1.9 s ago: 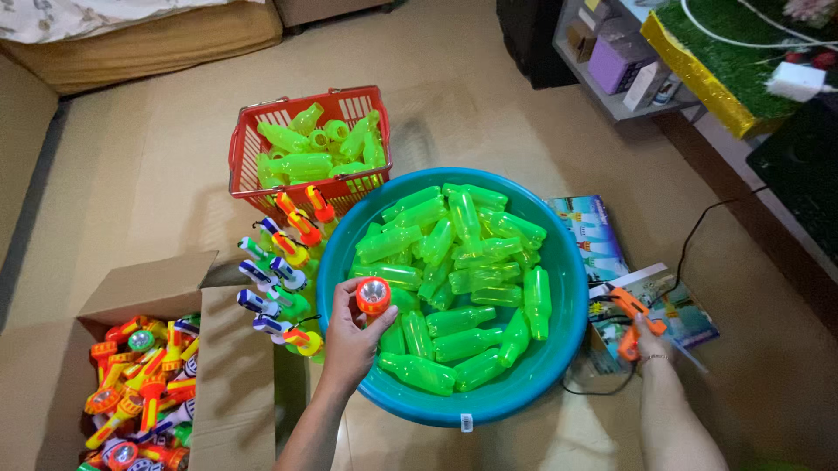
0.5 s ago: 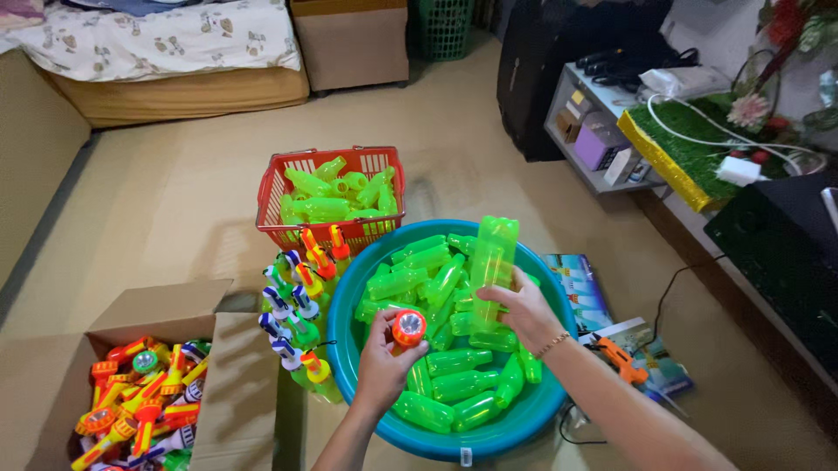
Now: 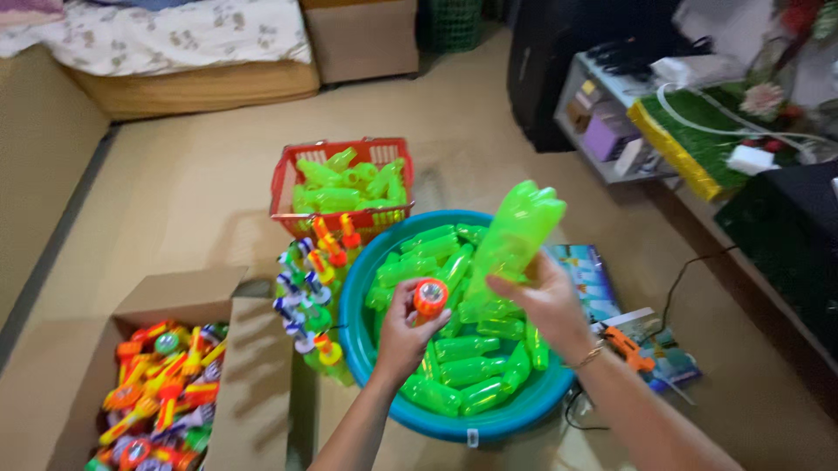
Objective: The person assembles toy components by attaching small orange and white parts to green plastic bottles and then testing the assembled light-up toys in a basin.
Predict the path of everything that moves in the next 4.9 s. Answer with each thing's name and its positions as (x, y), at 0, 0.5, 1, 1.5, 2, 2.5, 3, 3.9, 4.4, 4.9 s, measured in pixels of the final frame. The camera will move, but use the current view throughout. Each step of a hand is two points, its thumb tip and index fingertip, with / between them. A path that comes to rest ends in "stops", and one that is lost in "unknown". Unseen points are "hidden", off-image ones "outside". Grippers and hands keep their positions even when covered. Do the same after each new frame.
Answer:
orange and yellow toy flashlight: (428, 300) (439, 302) (438, 303) (440, 302) (439, 303) (439, 304) (436, 305) (424, 304) (386, 239) (369, 278)
green plastic bottle: (515, 242) (503, 247) (494, 250) (491, 251) (489, 249) (484, 249) (480, 256) (483, 273) (435, 304) (392, 334)
left hand: (448, 315)/(428, 284) (464, 315)/(446, 279) (464, 315)/(447, 279) (465, 314)/(447, 278) (465, 315)/(447, 279) (464, 316)/(446, 281) (460, 319)/(444, 284) (444, 321)/(429, 287) (353, 290)/(302, 262) (374, 298)/(365, 281)
right hand: (491, 282)/(494, 249) (482, 296)/(488, 260) (473, 298)/(482, 260) (468, 297)/(481, 261) (466, 296)/(481, 259) (460, 296)/(474, 253) (459, 301)/(475, 258) (491, 280)/(506, 228) (434, 344)/(447, 301) (379, 360)/(400, 320)

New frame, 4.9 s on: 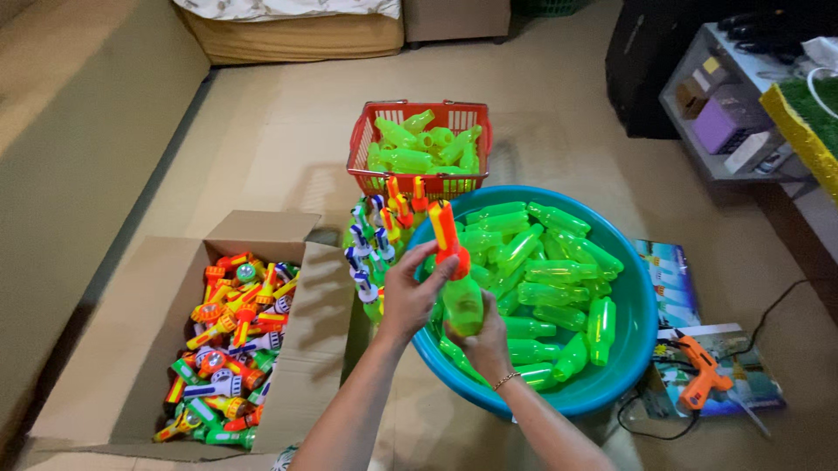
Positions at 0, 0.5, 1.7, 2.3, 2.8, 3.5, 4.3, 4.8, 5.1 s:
orange and yellow toy flashlight: (448, 242) (454, 250) (457, 243) (448, 243) (459, 268) (369, 323) (363, 318) (357, 323) (357, 327)
green plastic bottle: (462, 301) (461, 305) (458, 308) (447, 317) (439, 331) (374, 347) stops
left hand: (454, 262)/(446, 244) (457, 272)/(445, 248) (464, 278)/(449, 248) (457, 280)/(440, 245) (462, 308)/(449, 264) (327, 248)/(313, 231) (327, 251)/(317, 236) (312, 249)/(303, 236) (265, 265)/(254, 254)
right hand: (445, 324)/(470, 290) (445, 319)/(461, 290) (437, 332)/(451, 305) (484, 286)/(475, 266) (456, 256)/(463, 248) (357, 324)/(361, 306) (348, 329)/(356, 306) (343, 311)/(347, 286) (288, 351)/(280, 320)

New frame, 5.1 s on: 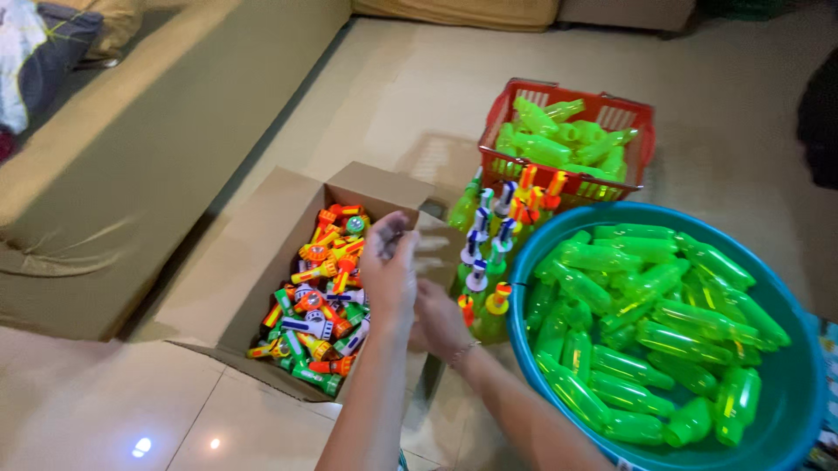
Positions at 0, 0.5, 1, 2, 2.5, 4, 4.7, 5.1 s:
white and navy toy flashlight: hidden hidden hidden (496, 254) (636, 309) (685, 335) (722, 345) (726, 347)
left hand: (412, 232)/(401, 217) (312, 229)/(324, 209) (326, 237)/(341, 221) (467, 286)/(480, 231) (655, 328)/(646, 303) (693, 358)/(700, 333) (736, 379)/(742, 331) (745, 385)/(734, 324)
right hand: (401, 320)/(402, 287) (355, 323)/(357, 306) (353, 321)/(357, 308) (477, 270)/(495, 249) outside outside outside/(822, 426) outside/(834, 438)

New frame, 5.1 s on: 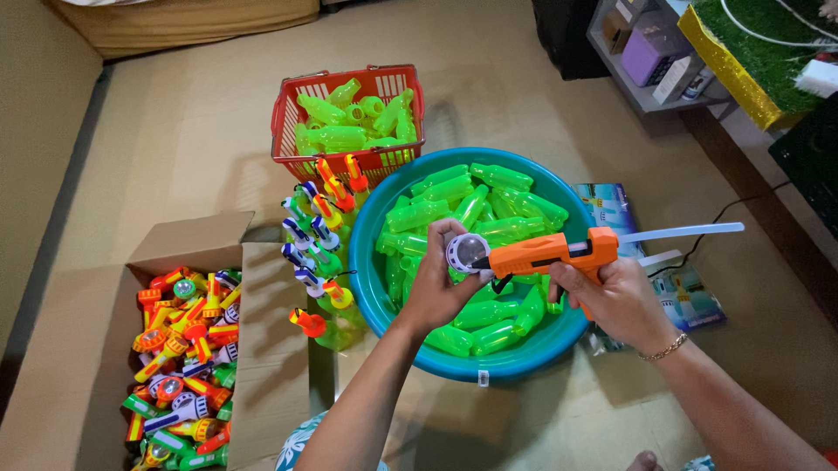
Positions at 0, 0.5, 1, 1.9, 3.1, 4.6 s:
orange hot glue gun: (553, 256) (560, 258) (572, 260) stops
white and navy toy flashlight: (467, 254) (474, 256) (484, 257) (487, 261) stops
left hand: (490, 275)/(464, 234) (494, 277)/(479, 239) (489, 284)/(495, 243) (493, 282)/(495, 243) (490, 282)/(485, 242) (483, 298)/(488, 240)
right hand: (557, 271)/(551, 283) (560, 273)/(563, 287) (572, 275)/(570, 279) (576, 277)/(588, 294) (569, 277)/(573, 286) (568, 279)/(572, 282)

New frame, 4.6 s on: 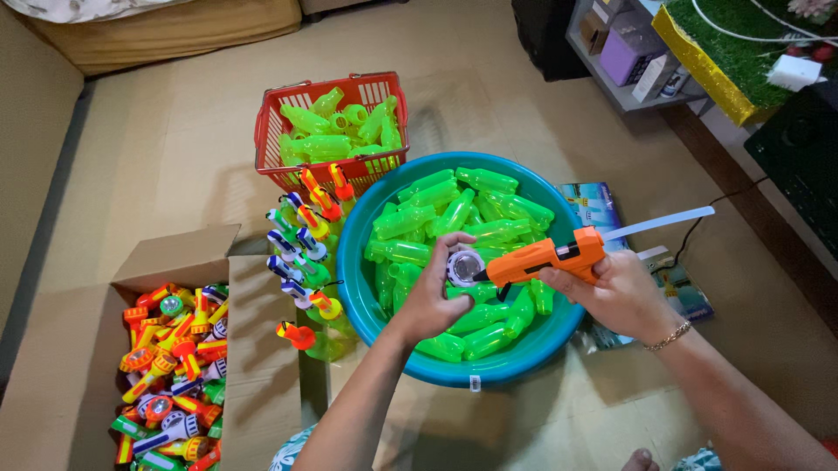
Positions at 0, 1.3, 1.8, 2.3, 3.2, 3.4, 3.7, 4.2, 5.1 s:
orange hot glue gun: (546, 260) (550, 259) (547, 260) (548, 267) (636, 293) (627, 295) stops
white and navy toy flashlight: (465, 268) (462, 267) (461, 268) (462, 268) (384, 252) (366, 258) (362, 254) (358, 254) (443, 258)
left hand: (467, 301)/(470, 243) (471, 290)/(467, 252) (471, 290)/(467, 252) (470, 289)/(466, 253) (400, 263)/(376, 239) (383, 269)/(358, 244) (378, 264)/(352, 240) (375, 263)/(350, 242) (470, 276)/(446, 240)
right hand: (549, 279)/(555, 281) (554, 279)/(555, 271) (548, 282)/(551, 264) (541, 291)/(570, 276) (633, 282)/(632, 298) (643, 289)/(651, 303) (436, 289)/(449, 265) (425, 268)/(436, 251) (473, 270)/(482, 238)

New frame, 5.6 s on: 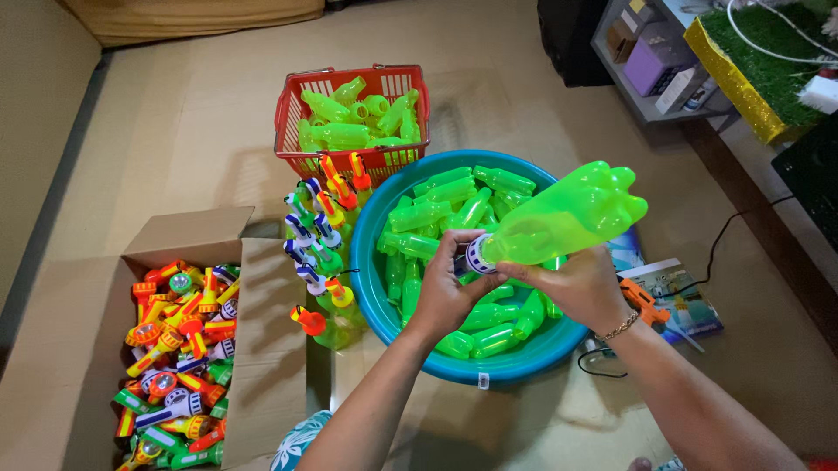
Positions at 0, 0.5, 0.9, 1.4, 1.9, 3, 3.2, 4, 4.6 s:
white and navy toy flashlight: (475, 256) (476, 256) (477, 257) (481, 262) (504, 268) (509, 272) (512, 264) (533, 268) (525, 251)
green plastic bottle: (567, 216) (563, 214) (559, 213) (551, 206) (584, 188) (572, 159) (598, 151) (612, 132) (624, 150)
left hand: (506, 277)/(486, 238) (507, 276)/(486, 238) (507, 279)/(487, 239) (512, 281)/(493, 240) (525, 290)/(513, 240) (499, 261)/(517, 237) (506, 260)/(526, 269) (518, 267)/(541, 284) (527, 268)/(537, 257)
right hand: (503, 268)/(515, 238) (501, 267)/(513, 236) (500, 267)/(511, 237) (507, 268)/(517, 241) (593, 197)/(589, 176) (526, 262)/(509, 240) (537, 253)/(518, 230) (557, 256)/(535, 218) (532, 255)/(518, 237)

